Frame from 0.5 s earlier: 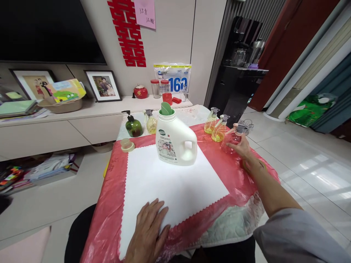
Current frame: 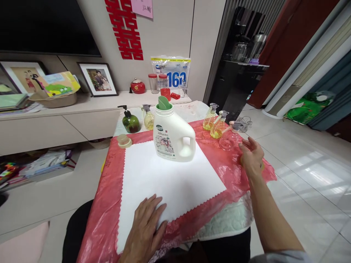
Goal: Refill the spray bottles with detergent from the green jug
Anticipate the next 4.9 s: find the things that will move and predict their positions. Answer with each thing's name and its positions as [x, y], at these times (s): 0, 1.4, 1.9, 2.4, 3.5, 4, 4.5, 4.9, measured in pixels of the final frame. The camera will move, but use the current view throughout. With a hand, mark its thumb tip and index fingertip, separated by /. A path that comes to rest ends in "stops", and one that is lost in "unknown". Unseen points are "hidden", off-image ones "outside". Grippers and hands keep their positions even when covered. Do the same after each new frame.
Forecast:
translucent yellow spray bottle body: [149, 121] [148, 121] [128, 129] [125, 216] [153, 200] [148, 198] [145, 200] [142, 201]
gray and green trigger spray head: [146, 107] [146, 106] [114, 105] [115, 201] [134, 193] [138, 195] [133, 195] [133, 195]
left hand: [160, 217]/[166, 206] [147, 109]/[143, 111] [115, 110]/[115, 117] [123, 201]/[130, 201] [167, 201]/[161, 187] [163, 195]/[155, 196] unknown

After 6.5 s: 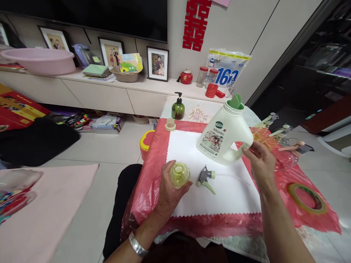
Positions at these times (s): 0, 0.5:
right hand: [242, 148]/[247, 140] [242, 138]/[246, 138]

